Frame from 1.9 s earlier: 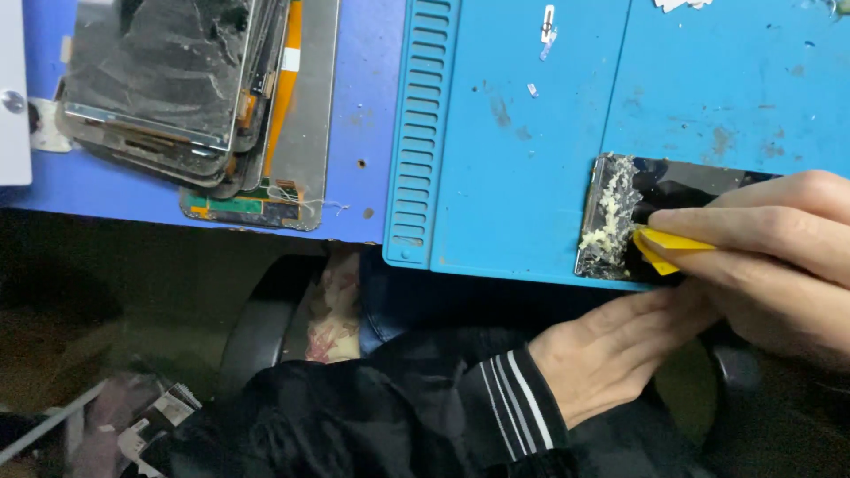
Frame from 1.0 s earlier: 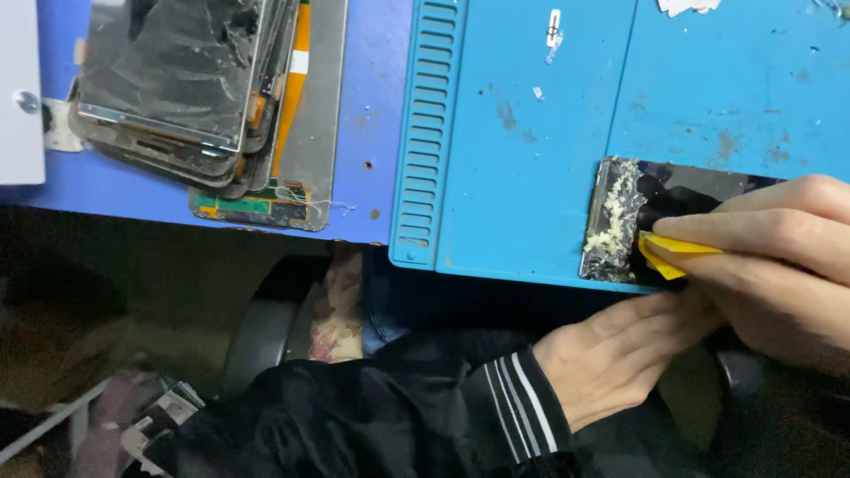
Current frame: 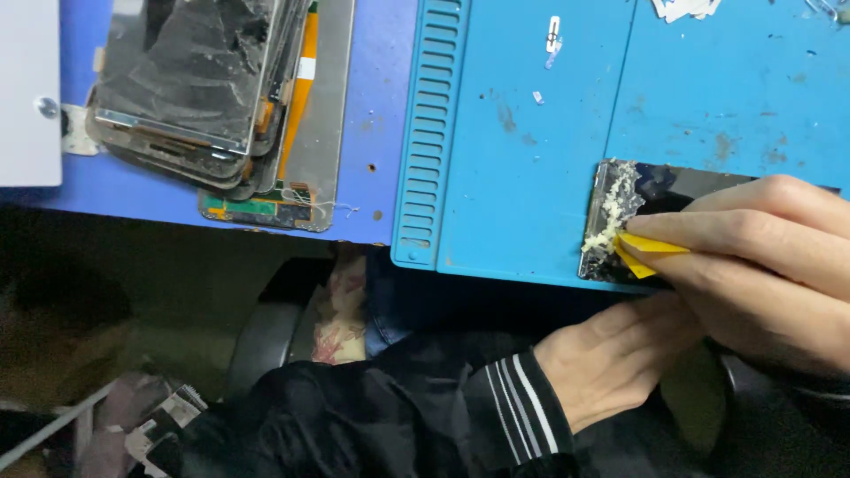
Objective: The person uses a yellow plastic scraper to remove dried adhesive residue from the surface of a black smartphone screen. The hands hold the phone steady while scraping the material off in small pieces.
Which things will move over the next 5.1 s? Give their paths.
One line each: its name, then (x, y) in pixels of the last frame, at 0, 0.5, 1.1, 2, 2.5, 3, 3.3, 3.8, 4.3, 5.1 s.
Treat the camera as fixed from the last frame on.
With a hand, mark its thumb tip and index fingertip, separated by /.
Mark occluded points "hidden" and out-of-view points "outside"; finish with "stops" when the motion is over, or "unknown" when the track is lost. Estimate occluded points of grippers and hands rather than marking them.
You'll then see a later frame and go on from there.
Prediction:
yellow plastic scraper: (641, 251) (629, 248) (614, 253) (637, 257) (622, 256) (636, 251) (639, 242) (647, 243) stops
right hand: (671, 309)/(636, 249) (662, 297)/(631, 247) (651, 318)/(614, 250) (672, 311)/(634, 250) (659, 311)/(623, 256) (666, 306)/(630, 250) (668, 295)/(634, 235) (677, 292)/(639, 236) (660, 280)/(642, 232) (649, 258)/(637, 234)

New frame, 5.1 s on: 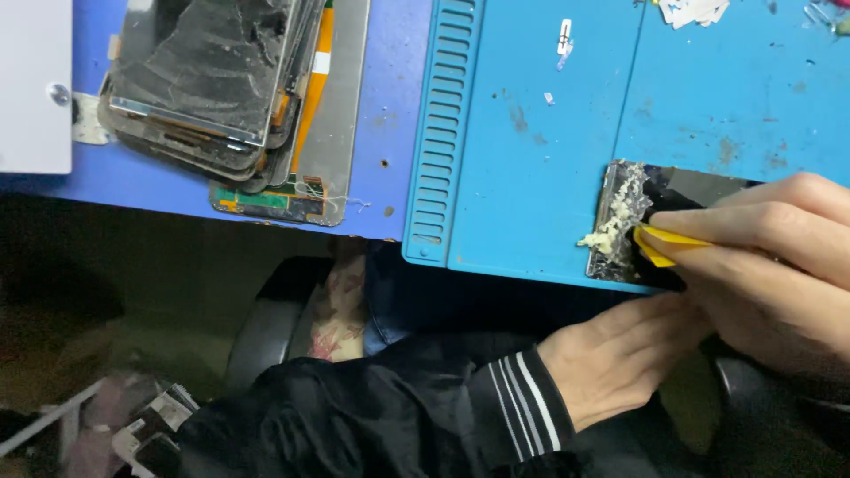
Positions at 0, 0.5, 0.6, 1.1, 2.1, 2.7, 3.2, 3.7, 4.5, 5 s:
yellow plastic scraper: (660, 242) (649, 241) (661, 242) (667, 236) (672, 227) (678, 217) (675, 216) (678, 217) (672, 217) (651, 207)
left hand: (667, 368)/(707, 330) (675, 371)/(711, 328) (673, 370)/(708, 327) (675, 370)/(712, 335) (672, 362)/(716, 325) (678, 357)/(725, 319) (674, 352)/(729, 313) (678, 359)/(730, 320) stops
right hand: (663, 258)/(651, 234) (659, 271)/(649, 236) (654, 264)/(649, 235) (669, 259)/(655, 231) (675, 238)/(667, 227) (683, 238)/(669, 220) (681, 237)/(668, 217) (688, 248)/(672, 218) (679, 243)/(666, 216) (655, 235)/(646, 207)

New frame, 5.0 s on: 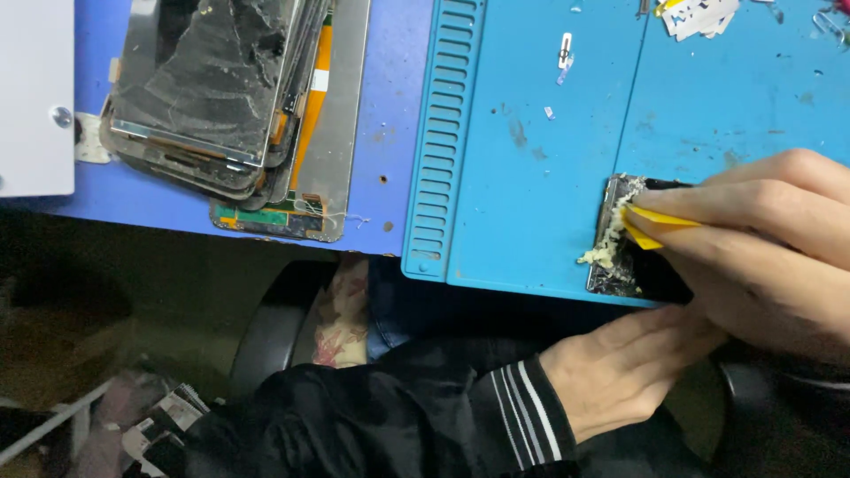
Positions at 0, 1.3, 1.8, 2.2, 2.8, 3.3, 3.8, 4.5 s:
yellow plastic scraper: (648, 223) (648, 227) (664, 234) (643, 233) (657, 240) (643, 232) (641, 230) (668, 236)
right hand: (652, 252)/(643, 223) (651, 251)/(642, 229) (662, 262)/(654, 233) (657, 280)/(637, 233) (671, 275)/(648, 237) (659, 273)/(638, 231) (644, 258)/(639, 232) (660, 248)/(652, 231)

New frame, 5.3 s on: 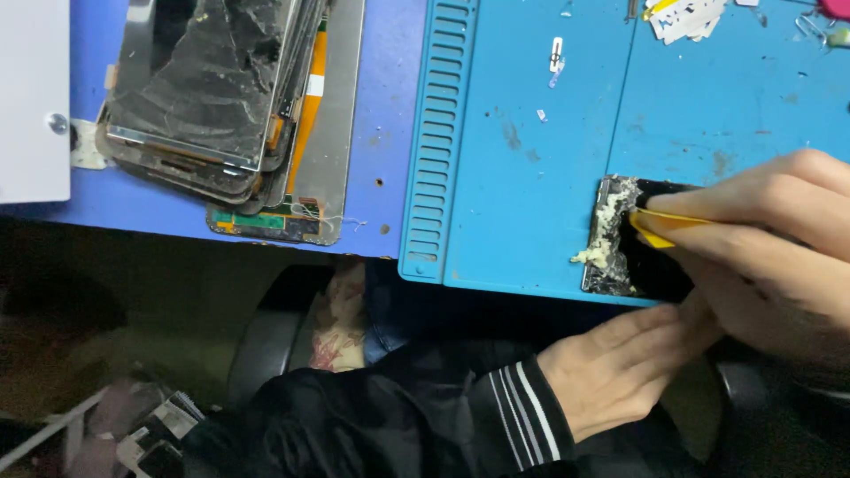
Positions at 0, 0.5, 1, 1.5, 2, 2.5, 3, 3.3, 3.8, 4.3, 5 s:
yellow plastic scraper: (657, 226) (636, 211) (629, 206) (649, 216) (654, 215) (647, 216) (642, 200) (657, 210) (655, 201) (644, 192) (644, 191)
right hand: (655, 235)/(649, 226) (633, 226)/(630, 208) (629, 218)/(625, 208) (638, 217)/(641, 213) (645, 213)/(644, 213) (641, 220)/(638, 210) (634, 214)/(635, 201) (652, 214)/(644, 203) (646, 215)/(652, 201) (650, 206)/(644, 196) (636, 196)/(636, 200)

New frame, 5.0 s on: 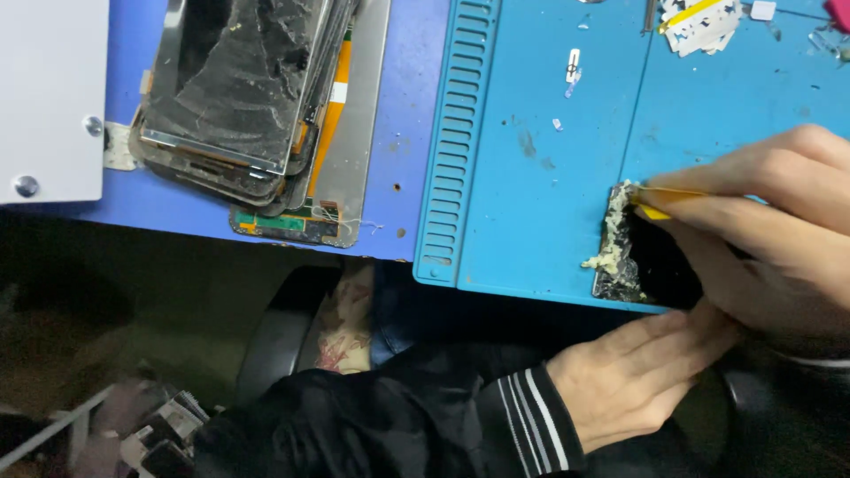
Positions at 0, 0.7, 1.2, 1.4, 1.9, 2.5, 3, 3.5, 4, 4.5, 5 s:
yellow plastic scraper: (657, 200) (661, 214) (660, 208) (648, 198) (644, 196) (647, 194) (638, 190) (661, 188) (668, 197) (678, 205) (652, 198)
right hand: (649, 205)/(649, 209) (661, 205)/(654, 210) (655, 214)/(653, 209) (643, 200)/(646, 200) (641, 207)/(642, 203) (645, 199)/(639, 196) (639, 199)/(634, 193) (658, 184)/(652, 194) (661, 197)/(649, 200) (672, 205)/(661, 200) (653, 208)/(643, 196)

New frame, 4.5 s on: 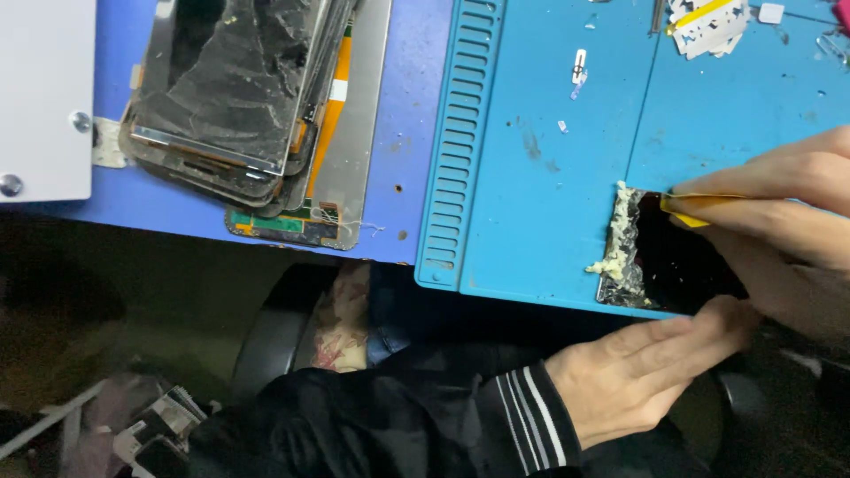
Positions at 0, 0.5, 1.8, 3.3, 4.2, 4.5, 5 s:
yellow plastic scraper: (689, 208) (663, 201) (679, 212) (653, 198) (662, 204) (675, 213) (657, 207)
right hand: (683, 209)/(671, 204) (664, 211)/(653, 199) (667, 220)/(659, 211) (654, 208)/(648, 200) (662, 218)/(654, 207) (668, 230)/(661, 210) (655, 218)/(653, 210)

